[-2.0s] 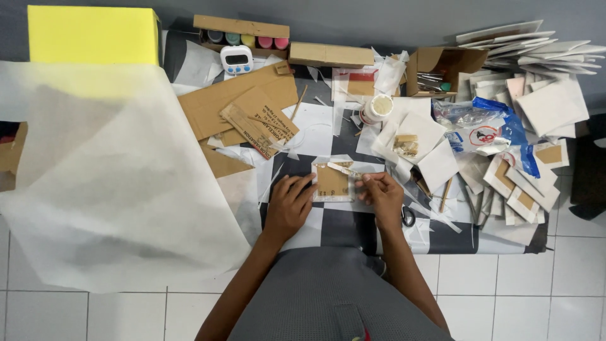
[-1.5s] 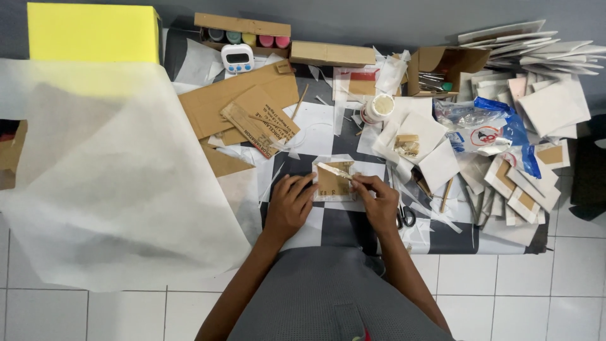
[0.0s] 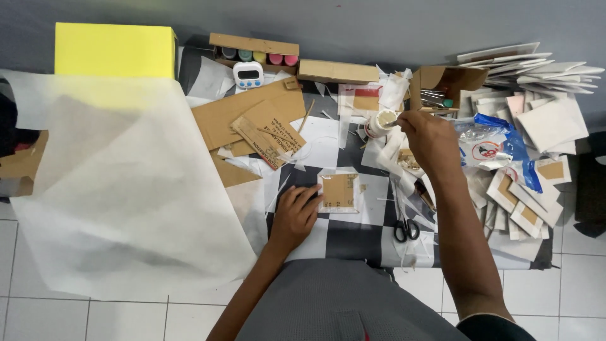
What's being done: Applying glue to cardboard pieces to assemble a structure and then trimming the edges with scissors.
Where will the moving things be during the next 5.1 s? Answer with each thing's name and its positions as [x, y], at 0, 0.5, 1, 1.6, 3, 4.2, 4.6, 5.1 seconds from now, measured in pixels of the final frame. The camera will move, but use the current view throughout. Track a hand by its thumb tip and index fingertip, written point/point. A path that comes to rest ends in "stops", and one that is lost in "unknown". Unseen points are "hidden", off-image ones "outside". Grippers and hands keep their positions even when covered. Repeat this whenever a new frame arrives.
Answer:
flat glue spreader stick: [393, 124] [392, 122] [397, 117] [373, 166] [354, 182] [360, 182] [343, 182] [355, 181]
right hand: [400, 123]/[400, 119] [396, 122]/[396, 121] [406, 116]/[406, 115] [393, 176]/[395, 167] [373, 186]/[370, 184] [379, 185]/[376, 184] [362, 183]/[359, 183] [374, 184]/[372, 183]

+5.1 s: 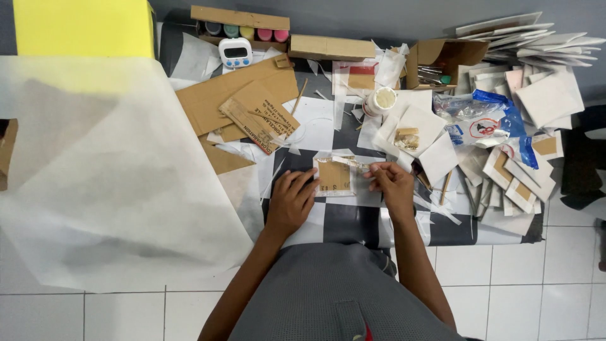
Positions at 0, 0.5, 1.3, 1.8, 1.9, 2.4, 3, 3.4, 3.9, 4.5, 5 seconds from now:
flat glue spreader stick: [352, 164] [359, 164] [348, 164] [365, 164] [362, 163] [362, 162] [347, 166] [348, 166] [398, 102] [394, 98] [394, 97]
right hand: [372, 166]/[370, 166] [379, 167]/[376, 166] [368, 165]/[366, 165] [384, 166]/[383, 166] [382, 167]/[380, 166] [380, 167]/[378, 165] [368, 172]/[366, 169] [363, 176]/[363, 172] [407, 102]/[407, 101] [405, 96]/[404, 97] [405, 95]/[403, 95]

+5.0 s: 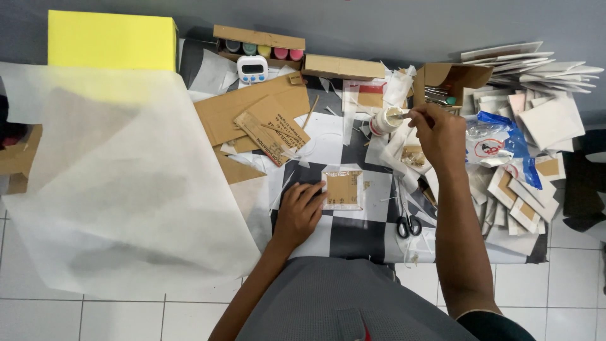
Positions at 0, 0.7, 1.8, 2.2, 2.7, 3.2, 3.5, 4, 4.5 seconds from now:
flat glue spreader stick: [402, 116] [398, 119] [372, 179] [374, 180] [369, 179] [367, 180] [425, 154] [396, 121] [397, 118]
right hand: [413, 114]/[411, 114] [406, 117]/[405, 118] [388, 189]/[391, 183] [390, 190]/[391, 183] [385, 188]/[386, 180] [386, 188]/[385, 182] [437, 153]/[436, 149] [402, 121]/[400, 118] [401, 119]/[400, 117]

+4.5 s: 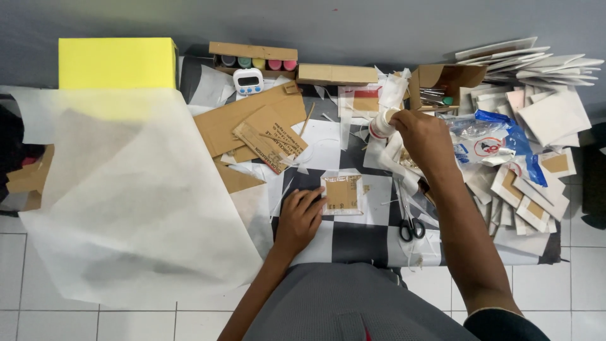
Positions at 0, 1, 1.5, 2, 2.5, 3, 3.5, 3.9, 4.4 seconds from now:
flat glue spreader stick: [390, 121] [403, 118] [397, 170] [371, 182] [374, 183] [370, 182] [372, 179] [373, 181] [378, 181]
right hand: [395, 122]/[394, 120] [417, 121]/[417, 119] [421, 181]/[422, 171] [390, 188]/[387, 183] [394, 184]/[391, 183] [390, 182]/[387, 182] [391, 180]/[388, 179] [392, 181]/[390, 180] [398, 183]/[394, 181]

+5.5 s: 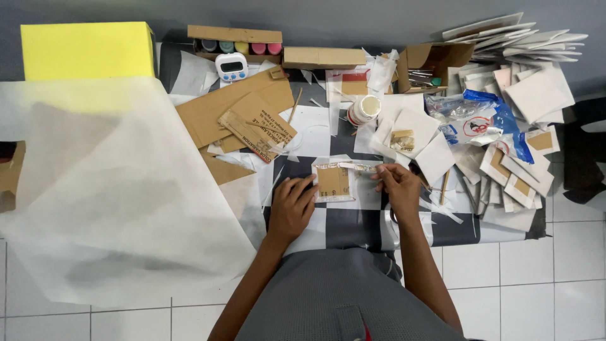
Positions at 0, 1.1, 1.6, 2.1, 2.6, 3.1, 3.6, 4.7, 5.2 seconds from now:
flat glue spreader stick: [359, 168] [344, 168] [360, 168] [360, 169] [359, 170] [396, 115] [378, 110] stops
left hand: [314, 197]/[318, 187] [314, 197]/[319, 187] [314, 197]/[319, 188] [315, 196]/[320, 188] [315, 196]/[321, 187] [313, 196]/[318, 188] [314, 196]/[321, 193] [329, 184]/[329, 168] [330, 183]/[330, 172]
right hand: [379, 167]/[376, 166] [363, 167]/[360, 167] [380, 168]/[378, 167] [381, 170]/[378, 169] [380, 170]/[377, 170] [421, 118]/[419, 118] [389, 123]/[398, 110] [342, 188]/[337, 166] [339, 188]/[338, 174]

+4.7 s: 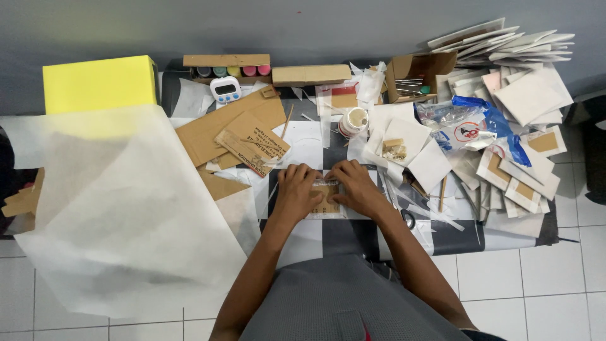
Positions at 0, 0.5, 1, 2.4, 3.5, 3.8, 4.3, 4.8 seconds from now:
left hand: [321, 194]/[320, 179] [321, 194]/[321, 183] [322, 193]/[321, 183] [323, 197]/[330, 184] [318, 198]/[323, 189] [299, 183]/[311, 177] [312, 202]/[316, 187] [316, 200]/[316, 189]
right hand: [335, 198]/[328, 177] [331, 199]/[329, 184] [329, 198]/[327, 187] [332, 197]/[334, 182] [327, 200]/[327, 187] [326, 200]/[323, 186] [327, 202]/[319, 188] [328, 199]/[329, 187]

